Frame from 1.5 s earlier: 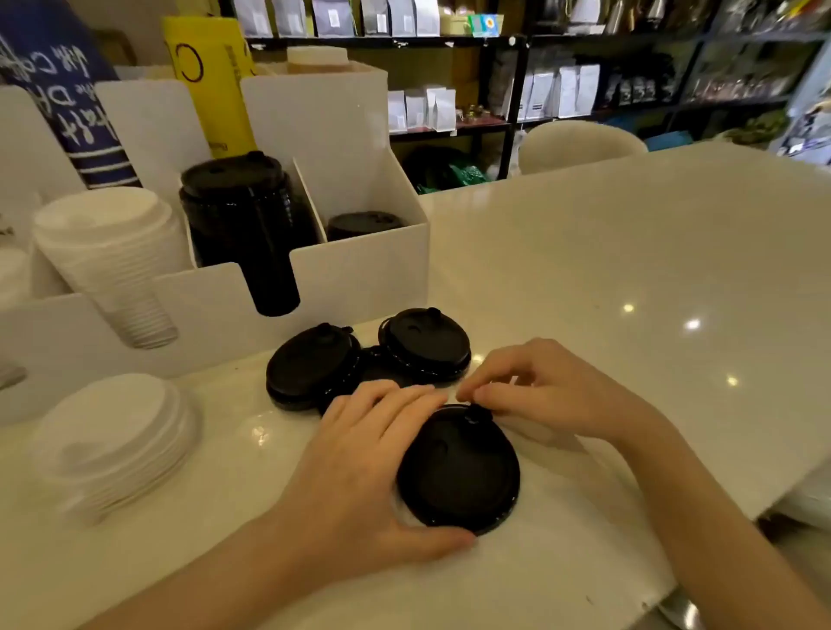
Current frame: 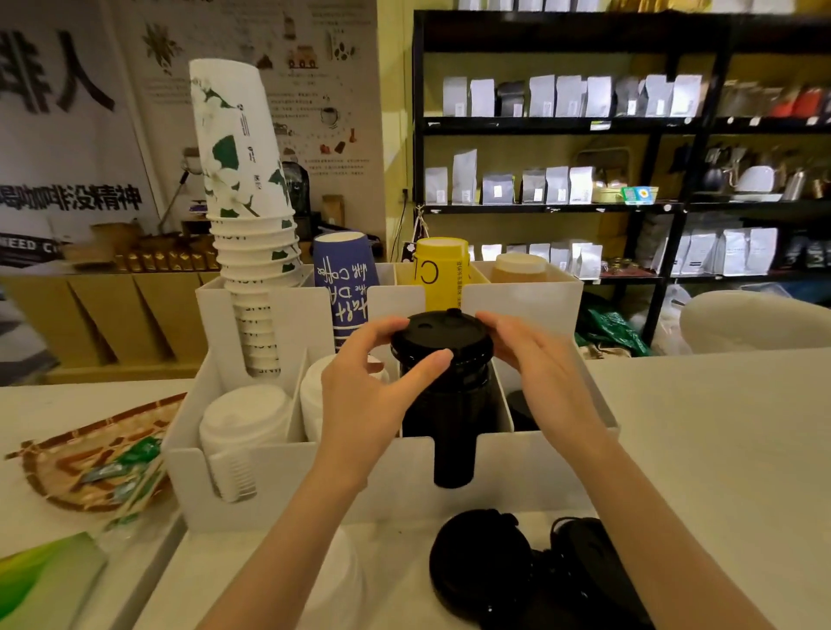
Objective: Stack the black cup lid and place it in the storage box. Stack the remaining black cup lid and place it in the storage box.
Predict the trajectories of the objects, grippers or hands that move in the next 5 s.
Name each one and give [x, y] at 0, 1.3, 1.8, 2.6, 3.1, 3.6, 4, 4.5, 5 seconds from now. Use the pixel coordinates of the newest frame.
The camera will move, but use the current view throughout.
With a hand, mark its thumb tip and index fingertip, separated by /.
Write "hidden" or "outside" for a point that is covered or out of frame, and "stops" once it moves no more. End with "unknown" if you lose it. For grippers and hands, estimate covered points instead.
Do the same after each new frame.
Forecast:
black cup lid: [441, 339] [451, 355] [449, 361] [449, 361] hidden hidden hidden hidden hidden
black cup lid: [480, 561] [480, 561] [480, 561] [480, 528] [451, 326] [448, 333] [446, 351] stops
left hand: [446, 353]/[416, 316] [440, 369]/[422, 321] [489, 552]/[481, 492] [510, 600]/[470, 499] [470, 355]/[415, 297] [452, 348]/[427, 316] [448, 355]/[430, 328] [450, 360]/[431, 324] [584, 425]/[559, 368]
right hand: [499, 317]/[469, 307] [489, 345]/[476, 331] [535, 474]/[506, 453] [529, 496]/[501, 480] [509, 317]/[481, 296] [500, 324]/[471, 310] [497, 329]/[476, 354] [508, 332]/[482, 331] [635, 403]/[608, 377]

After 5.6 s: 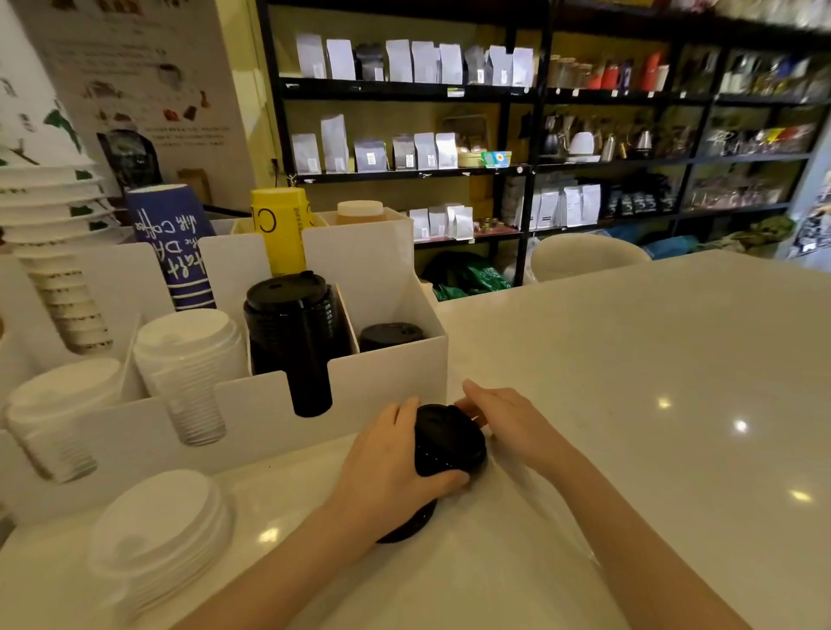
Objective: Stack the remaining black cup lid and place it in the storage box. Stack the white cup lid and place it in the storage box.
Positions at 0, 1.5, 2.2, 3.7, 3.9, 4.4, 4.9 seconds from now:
black cup lid: [445, 442] [289, 285] [286, 288] [285, 289] [285, 289] hidden hidden
black cup lid: [408, 522] [408, 522] [408, 522] [387, 467] [379, 450] [315, 288] [285, 269]
left hand: [473, 471]/[429, 387] [292, 297]/[258, 257] [288, 299]/[276, 270] [416, 509]/[356, 425] [418, 500]/[365, 420] [341, 319]/[269, 264] [291, 277]/[243, 244]
right hand: [465, 382]/[453, 418] [329, 271]/[327, 252] [319, 277]/[296, 276] [408, 408]/[388, 440] [411, 394]/[383, 416] [366, 242]/[331, 237] [332, 245]/[306, 234]

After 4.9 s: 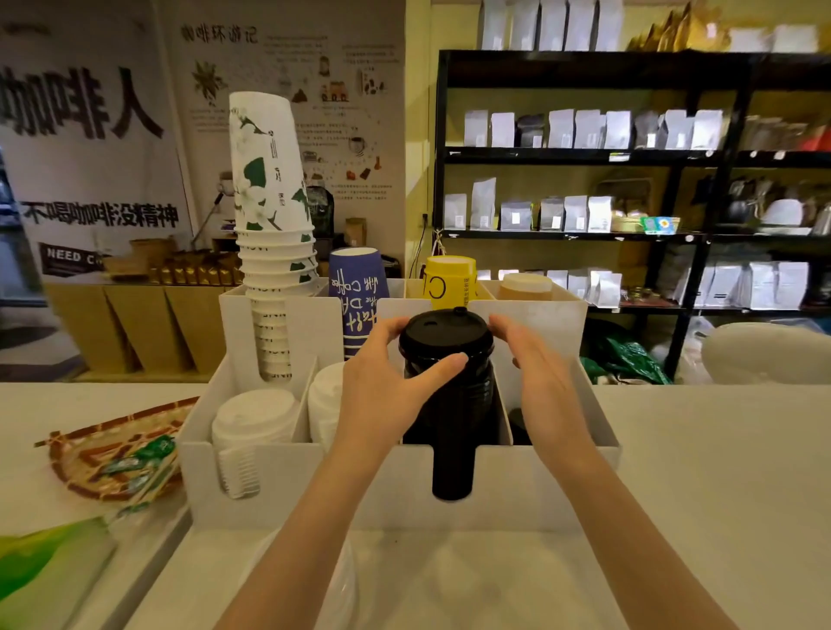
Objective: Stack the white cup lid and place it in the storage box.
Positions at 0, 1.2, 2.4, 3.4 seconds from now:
black cup lid: [445, 336] [448, 355] stops
stack of white cup lids: [327, 587] [327, 587] [289, 603] [232, 370]
left hand: [462, 356]/[421, 314] [445, 362]/[424, 326] outside/[268, 525] [266, 400]/[221, 354]
right hand: [508, 327]/[480, 310] [497, 347]/[475, 354] [314, 560]/[304, 537] [266, 344]/[265, 337]

